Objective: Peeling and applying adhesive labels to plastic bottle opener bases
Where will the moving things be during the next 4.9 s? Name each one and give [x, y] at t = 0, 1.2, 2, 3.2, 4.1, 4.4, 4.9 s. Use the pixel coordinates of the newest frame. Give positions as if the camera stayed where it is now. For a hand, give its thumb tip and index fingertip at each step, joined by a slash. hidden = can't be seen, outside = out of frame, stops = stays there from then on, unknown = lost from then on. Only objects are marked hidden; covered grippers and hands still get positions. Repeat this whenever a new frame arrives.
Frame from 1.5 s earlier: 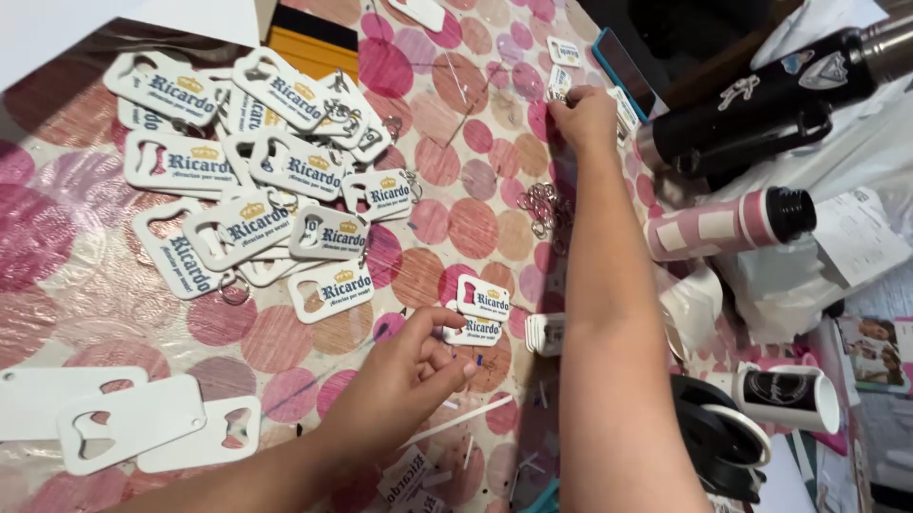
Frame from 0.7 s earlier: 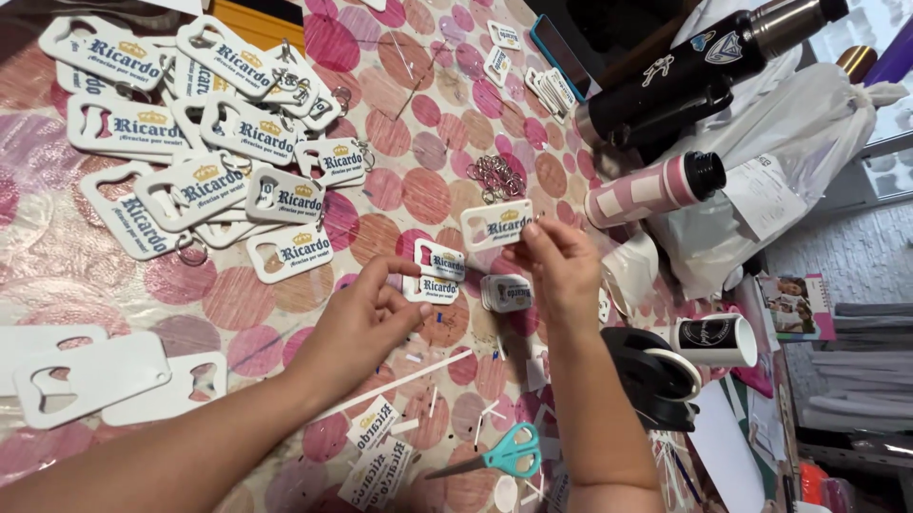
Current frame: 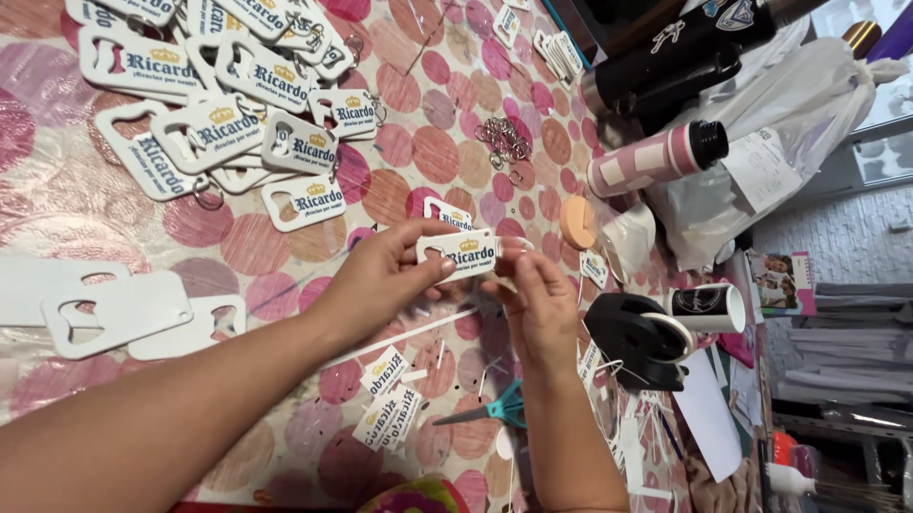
white Ricardo bottle opener: [458, 255] [428, 264] hidden [454, 298] [450, 299] [450, 302] [444, 305]
metal key ring with chain: [514, 245] [433, 295] [459, 294] [481, 296] [461, 290] stops
left hand: [450, 276]/[458, 235] [422, 252]/[439, 248] [450, 303]/[448, 295] [457, 305]/[463, 279] [449, 302]/[457, 288] stops
right hand: [527, 260]/[513, 255] [436, 321]/[431, 303] [462, 300]/[464, 295] [491, 295]/[492, 296] [468, 292]/[473, 295] stops

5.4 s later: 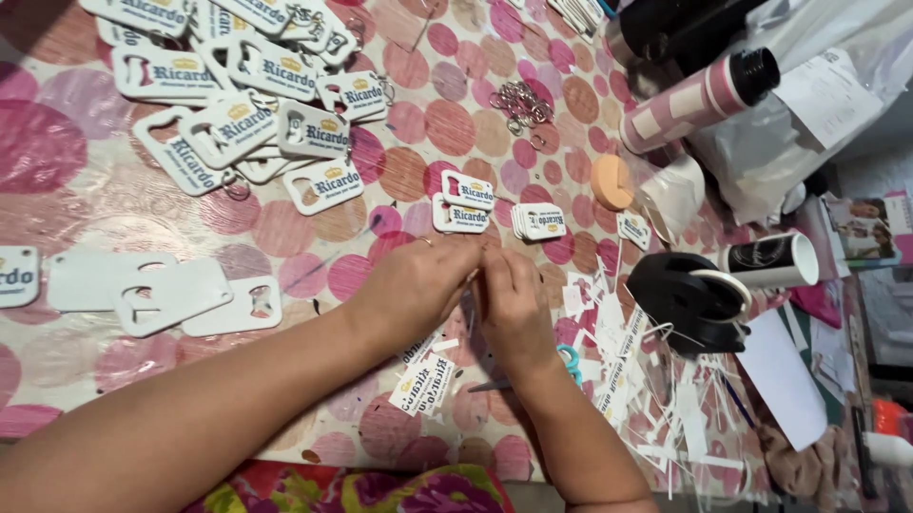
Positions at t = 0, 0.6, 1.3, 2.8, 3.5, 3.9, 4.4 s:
white Ricardo bottle opener: [463, 267] [469, 264] [476, 280] [298, 36] stops
white Ricardo bottle opener: hidden outside outside outside outside [515, 15] [493, 209]
metal key ring with chain: [495, 259] [515, 260] [511, 289] [348, 38] hidden hidden hidden
left hand: [468, 276]/[486, 264] [485, 273]/[482, 239] [485, 310]/[488, 279] [456, 262]/[445, 243] [459, 254]/[449, 245] [459, 248]/[458, 240] [479, 264]/[472, 197]
right hand: [476, 267]/[484, 253] [537, 262]/[521, 274] [518, 289]/[515, 310] [314, 37]/[337, 30] outside [525, 46]/[536, 29] [505, 233]/[526, 202]

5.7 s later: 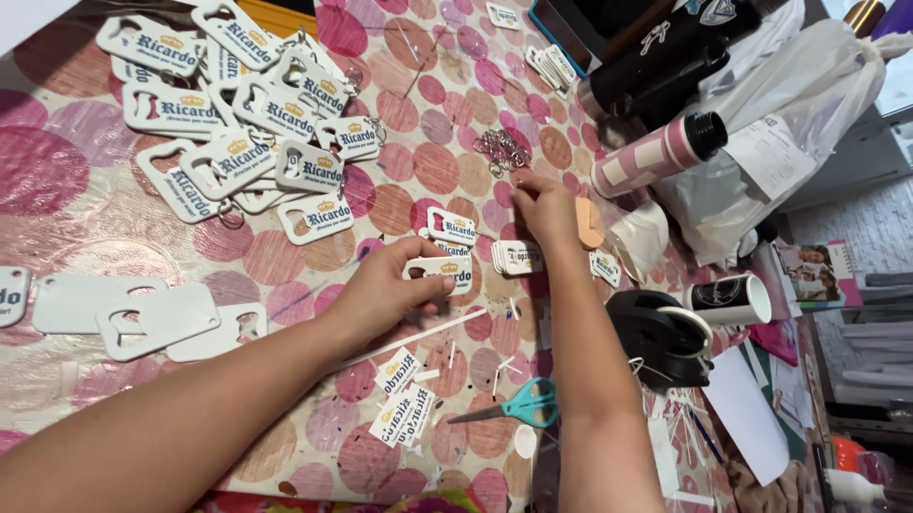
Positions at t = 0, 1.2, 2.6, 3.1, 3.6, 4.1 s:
white Ricardo bottle opener: [438, 274] [449, 312] hidden hidden [435, 278] [451, 286]
metal key ring with chain: [516, 177] [466, 295] [461, 282] [471, 283] [482, 283] [493, 284]
left hand: [452, 292]/[452, 267] [457, 294]/[459, 294] [447, 295]/[453, 287] [450, 296]/[455, 291] [446, 293]/[440, 267] [474, 302]/[467, 277]
right hand: [509, 191]/[516, 183] [474, 295]/[474, 295] [464, 286]/[469, 290] [459, 291]/[463, 286] [459, 281]/[461, 274] [513, 285]/[496, 298]

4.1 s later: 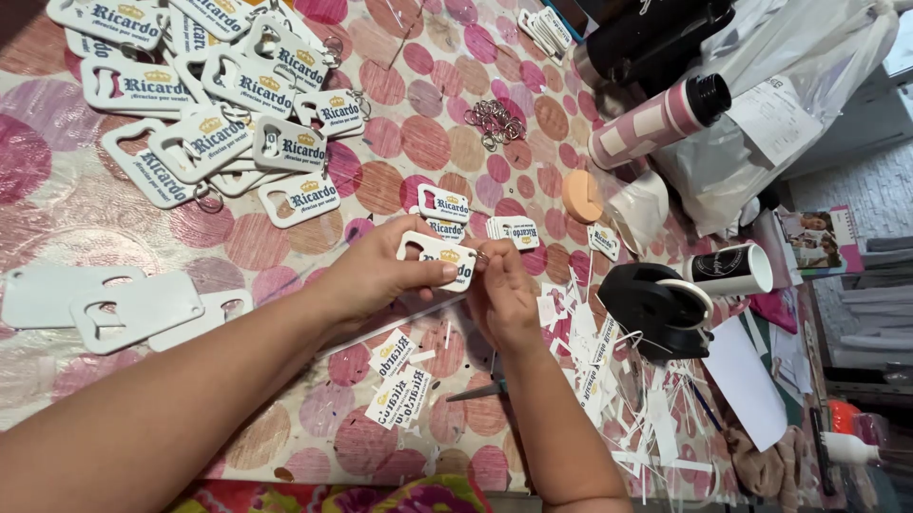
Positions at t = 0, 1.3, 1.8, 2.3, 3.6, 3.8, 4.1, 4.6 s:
white Ricardo bottle opener: [437, 262] [457, 276] [426, 167] [350, 136] stops
stack of white bottle openers: [546, 31] [546, 31] [546, 31] [546, 31] [537, 45] [532, 116] [515, 194] [518, 194]
metal key ring with chain: [481, 259] [488, 288] hidden hidden [377, 173] stops
left hand: [459, 278]/[451, 252] [457, 298]/[457, 272] [444, 247]/[403, 201] [435, 277]/[429, 268] [431, 269]/[435, 258] [424, 274]/[427, 264] [433, 277]/[425, 269] [422, 262]/[419, 259]
right hand: [500, 259]/[483, 273] [488, 291]/[493, 304] [457, 161]/[474, 176] [375, 14]/[373, 8] [530, 63]/[540, 52] [543, 142]/[547, 122] [527, 215]/[514, 178] outside

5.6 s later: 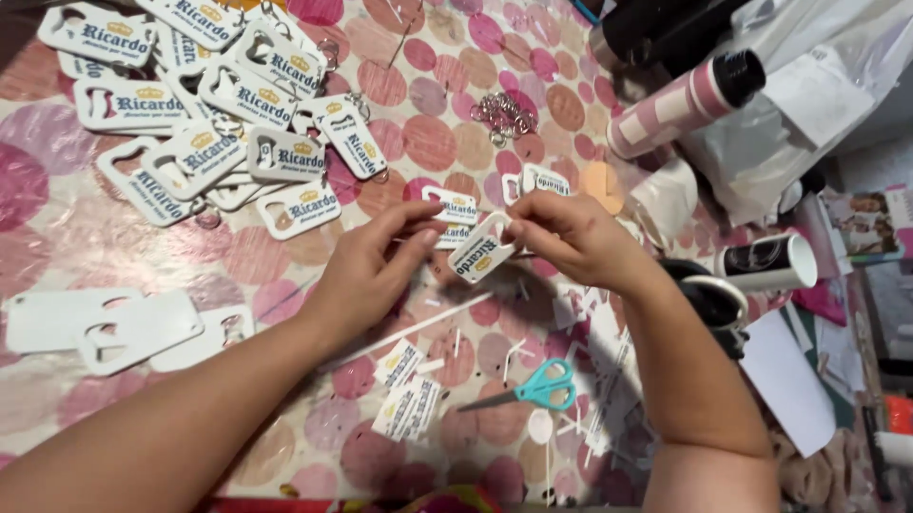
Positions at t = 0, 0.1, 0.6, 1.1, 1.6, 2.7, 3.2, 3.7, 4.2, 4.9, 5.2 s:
white Ricardo bottle opener: [482, 248] [480, 281] [464, 277] [452, 260] [427, 298] [424, 356] [424, 356] [447, 330] [442, 287] [439, 290] [440, 306]
metal key ring with chain: hidden hidden hidden [492, 120] [501, 256] [472, 292] [476, 294] [491, 282] [481, 286] [472, 280] [457, 282]
left hand: [431, 237]/[443, 209] [449, 260]/[459, 220] [444, 285]/[452, 231] [438, 281]/[447, 237] [423, 269]/[439, 265] [459, 303]/[472, 291] [461, 301]/[472, 295] [461, 351]/[465, 296] [447, 287]/[450, 265] [445, 295]/[448, 273] [443, 292]/[442, 285]
right hand: [512, 226]/[507, 230] [500, 245]/[490, 244] [516, 154]/[503, 134] [498, 134]/[494, 123] [501, 251]/[503, 234] [479, 286]/[483, 277] [481, 289]/[489, 288] [502, 279]/[509, 281] [482, 284]/[487, 290] [481, 283]/[482, 284] [468, 285]/[469, 286]

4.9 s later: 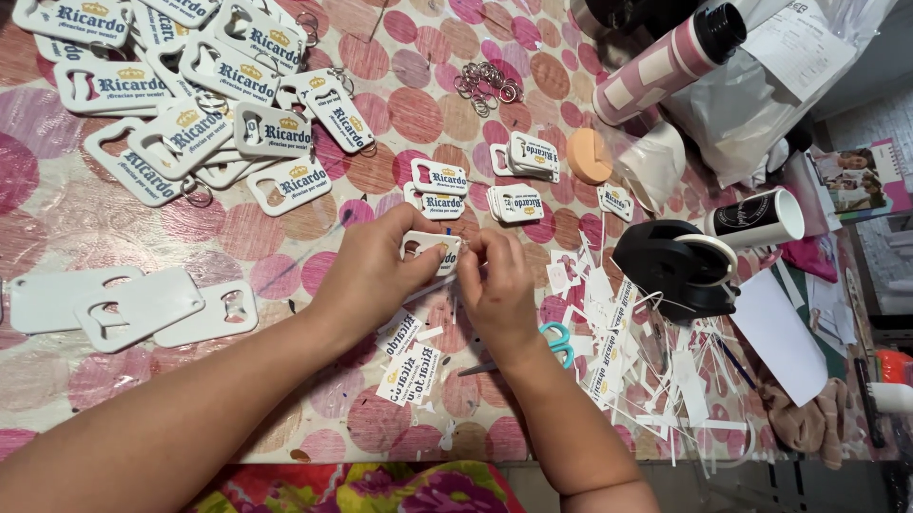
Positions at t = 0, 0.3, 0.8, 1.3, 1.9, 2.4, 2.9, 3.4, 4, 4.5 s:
white Ricardo bottle opener: [431, 254] [433, 271] [420, 254] [425, 240] [430, 248] [429, 237] [441, 265] [441, 267] [440, 245] [314, 102]
metal key ring with chain: [464, 245] [449, 248] [457, 246] [464, 244] [470, 239] [474, 235] [486, 277] [490, 279] [487, 266] hidden
left hand: [437, 259]/[439, 238] [436, 258]/[434, 252] [436, 256]/[434, 235] [447, 251]/[441, 224] [441, 261]/[439, 237] [452, 243]/[439, 227] [456, 275]/[450, 260] [456, 280]/[445, 261] [458, 250]/[437, 229] [330, 127]/[275, 56]
right hand: [473, 247]/[473, 248] [460, 251]/[460, 251] [448, 250]/[448, 240] [470, 246]/[472, 247] [455, 258]/[451, 245] [493, 248]/[474, 246] [515, 280]/[485, 293] [518, 286]/[490, 299] [497, 275]/[484, 278] [351, 101]/[371, 118]

